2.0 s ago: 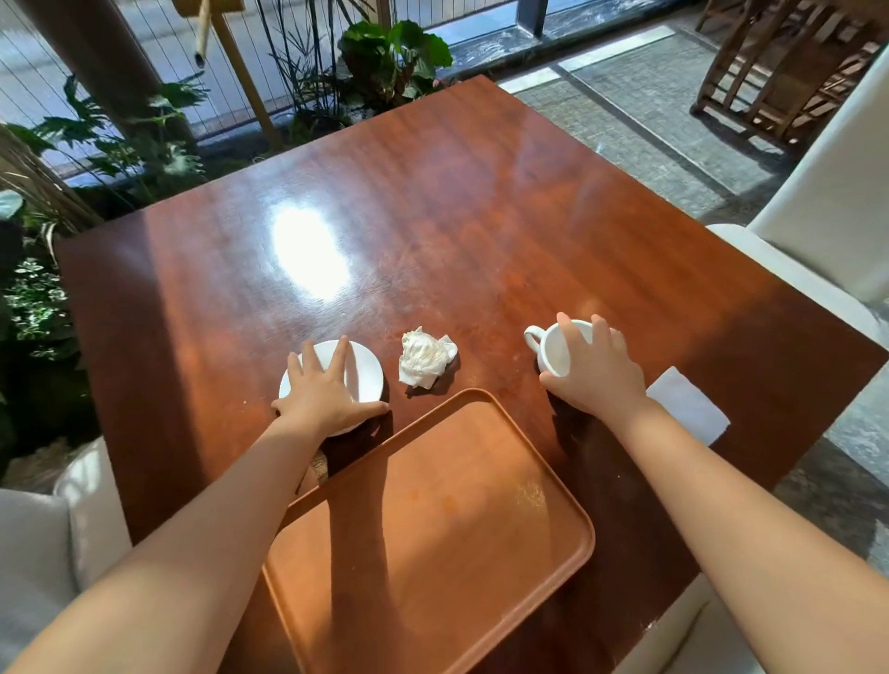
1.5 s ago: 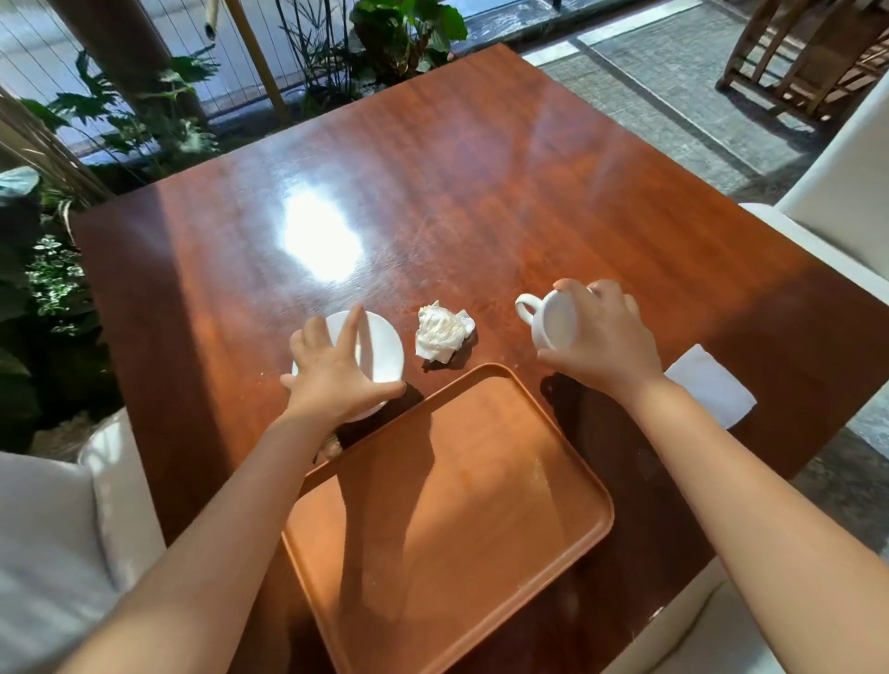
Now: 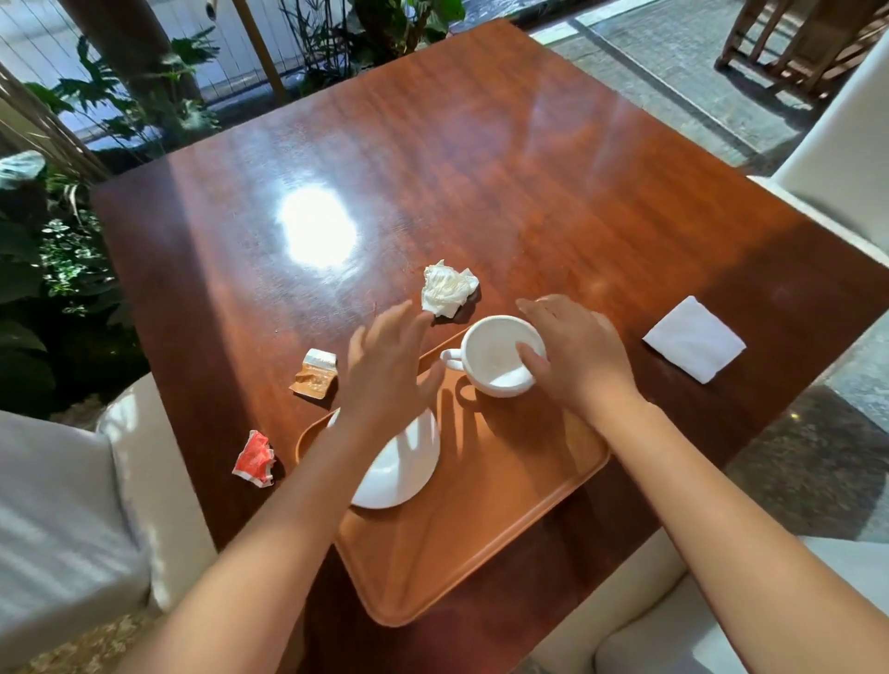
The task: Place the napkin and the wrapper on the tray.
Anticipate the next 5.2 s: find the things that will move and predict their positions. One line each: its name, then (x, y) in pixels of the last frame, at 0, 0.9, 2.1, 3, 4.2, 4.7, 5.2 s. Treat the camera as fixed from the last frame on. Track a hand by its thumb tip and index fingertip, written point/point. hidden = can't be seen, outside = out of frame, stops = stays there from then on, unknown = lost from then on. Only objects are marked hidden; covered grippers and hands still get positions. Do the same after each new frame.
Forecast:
crumpled white napkin: (447, 289) (453, 282) (493, 453) hidden (478, 459) stops
flat folded white napkin: (693, 339) (677, 325) (546, 427) (553, 431) stops
red wrapper: (254, 459) (254, 459) (254, 459) (254, 459) (294, 470) (398, 539) (405, 545)
brown and white wrapper: (315, 375) (315, 375) (315, 375) (315, 375) (353, 420) (428, 520) (443, 508)
left hand: (444, 358)/(431, 309) (436, 296)/(452, 281) (491, 475)/(495, 440) (272, 479)/(267, 426) (291, 486)/(305, 455) (394, 563)/(403, 521) (431, 605)/(423, 559)
right hand: (517, 342)/(521, 302) (686, 342)/(672, 337) (551, 467)/(536, 436) (351, 417)/(330, 388) (382, 453)/(353, 424) (431, 550)/(434, 529) (464, 561)/(443, 539)

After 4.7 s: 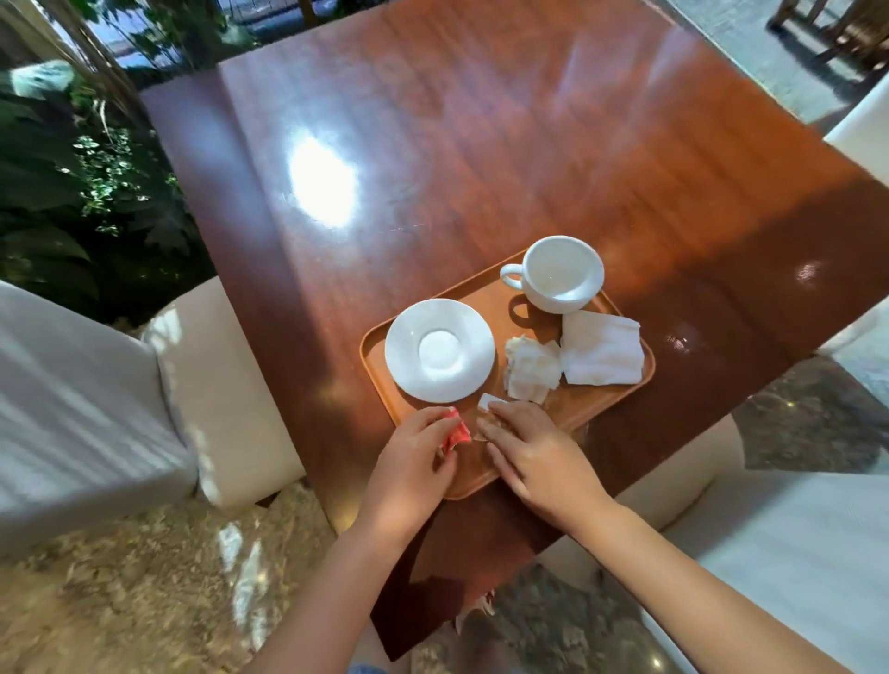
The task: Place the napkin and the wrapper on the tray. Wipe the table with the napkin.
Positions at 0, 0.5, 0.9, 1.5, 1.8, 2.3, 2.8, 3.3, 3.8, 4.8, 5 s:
white cup: (561, 274) (561, 274) (561, 274) (515, 275) (504, 275) stops
white saucer: (439, 350) (439, 350) (439, 350) (383, 321) (371, 321) stops
orange-brown tray: (506, 366) (506, 366) (502, 366) (448, 351) (436, 351) (427, 357) stops
crumpled white napkin: (532, 368) (532, 368) (532, 368) (463, 358) (453, 358) stops
flat folded white napkin: (601, 349) (601, 349) (601, 349) (538, 357) (528, 356) (517, 355) (571, 344) (736, 331) (694, 360) (676, 331) (653, 389)
red wrapper: (456, 431) (463, 435) (453, 436) (372, 408) (362, 409) stops
brown and white wrapper: (486, 414) (498, 406) (498, 415) (419, 394) (407, 395) stops
left hand: (454, 448)/(462, 414) (488, 482)/(481, 445) (473, 488)/(478, 489) (379, 459)/(376, 449) (398, 456)/(387, 436) (543, 491)/(549, 442) (569, 474)/(575, 424) (583, 463)/(587, 417) (586, 462)/(588, 416) (575, 469)/(586, 418) (575, 469)/(584, 418)
right hand: (491, 436)/(488, 425) (517, 451)/(499, 431) (579, 430)/(566, 424) (486, 421)/(483, 424) (471, 428)/(467, 416) (529, 385)/(517, 359) (607, 356)/(593, 344) (746, 334)/(743, 322) (687, 371)/(666, 341) (664, 343)/(659, 306) (643, 410)/(626, 368)

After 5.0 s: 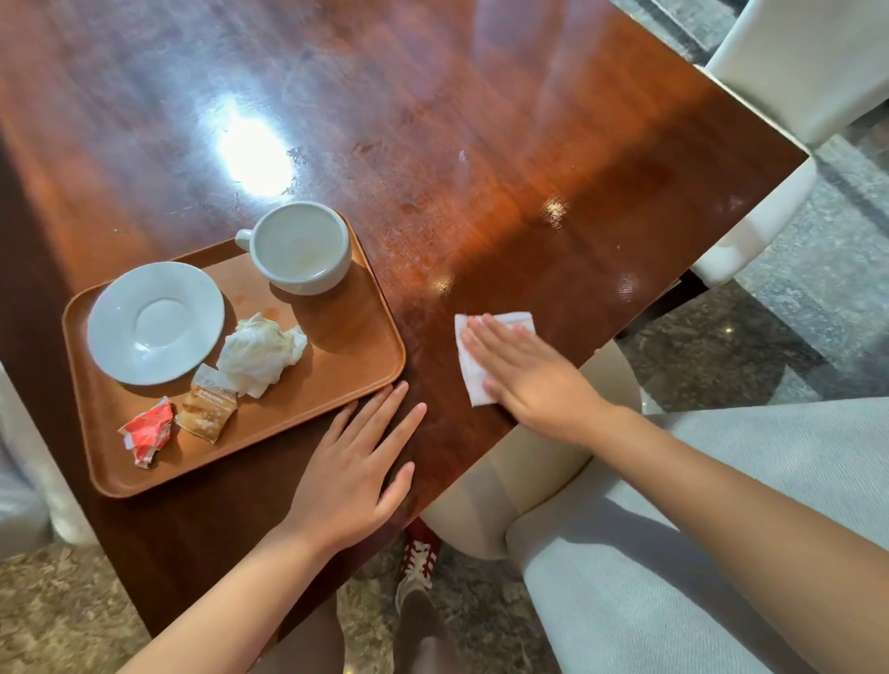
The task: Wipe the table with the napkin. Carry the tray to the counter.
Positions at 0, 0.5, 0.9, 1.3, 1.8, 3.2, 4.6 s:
white cup: (300, 246) (300, 246) (300, 246) (300, 246) (300, 246) (300, 246) (279, 236)
white saucer: (156, 322) (156, 322) (156, 322) (156, 322) (156, 322) (156, 322) (113, 319)
crumpled white napkin: (260, 353) (260, 353) (260, 353) (260, 353) (260, 353) (260, 353) (222, 352)
flat folded white napkin: (492, 356) (478, 406) (482, 406) (482, 456) (420, 386) (351, 334) (332, 326)
red wrapper: (147, 429) (147, 429) (147, 429) (147, 429) (147, 429) (147, 429) (99, 438)
brown and white wrapper: (207, 404) (207, 404) (207, 404) (207, 404) (207, 404) (207, 404) (161, 409)
left hand: (410, 458)/(419, 399) (410, 457)/(419, 400) (410, 458)/(419, 401) (408, 457)/(417, 400) (369, 503)/(378, 442) (117, 440)/(112, 401) (22, 409)/(26, 398)
right hand: (481, 381)/(469, 336) (483, 408)/(465, 376) (484, 428)/(469, 398) (500, 468)/(475, 452) (432, 400)/(410, 371) (371, 307)/(378, 282) (341, 287)/(346, 282)

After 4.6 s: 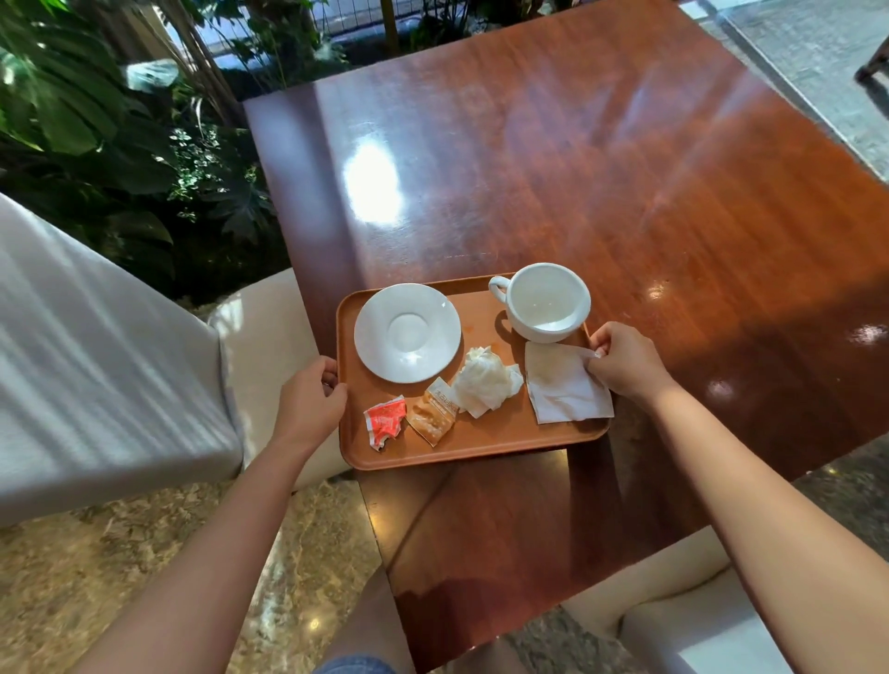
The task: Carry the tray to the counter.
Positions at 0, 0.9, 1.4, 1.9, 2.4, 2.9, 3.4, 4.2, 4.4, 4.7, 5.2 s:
white cup: (547, 302) (275, 369) outside outside outside outside outside hidden hidden outside outside
white saucer: (407, 332) (47, 550) outside outside outside outside outside hidden hidden hidden outside
orange-brown tray: (471, 371) (223, 529) outside outside outside outside outside outside outside outside outside
crumpled white napkin: (485, 381) (263, 512) outside outside outside outside outside outside outside outside outside
flat folded white napkin: (567, 382) (382, 461) outside outside outside outside outside outside outside outside outside
red wrapper: (385, 421) outside outside outside outside outside outside hidden hidden outside outside
brown and white wrapper: (433, 413) (169, 651) outside outside outside outside outside outside outside outside outside
left hand: (339, 383)/(340, 375) outside outside outside outside outside outside unknown
right hand: (587, 354)/(588, 350) (410, 422)/(405, 433) outside outside outside outside outside outside outside outside outside

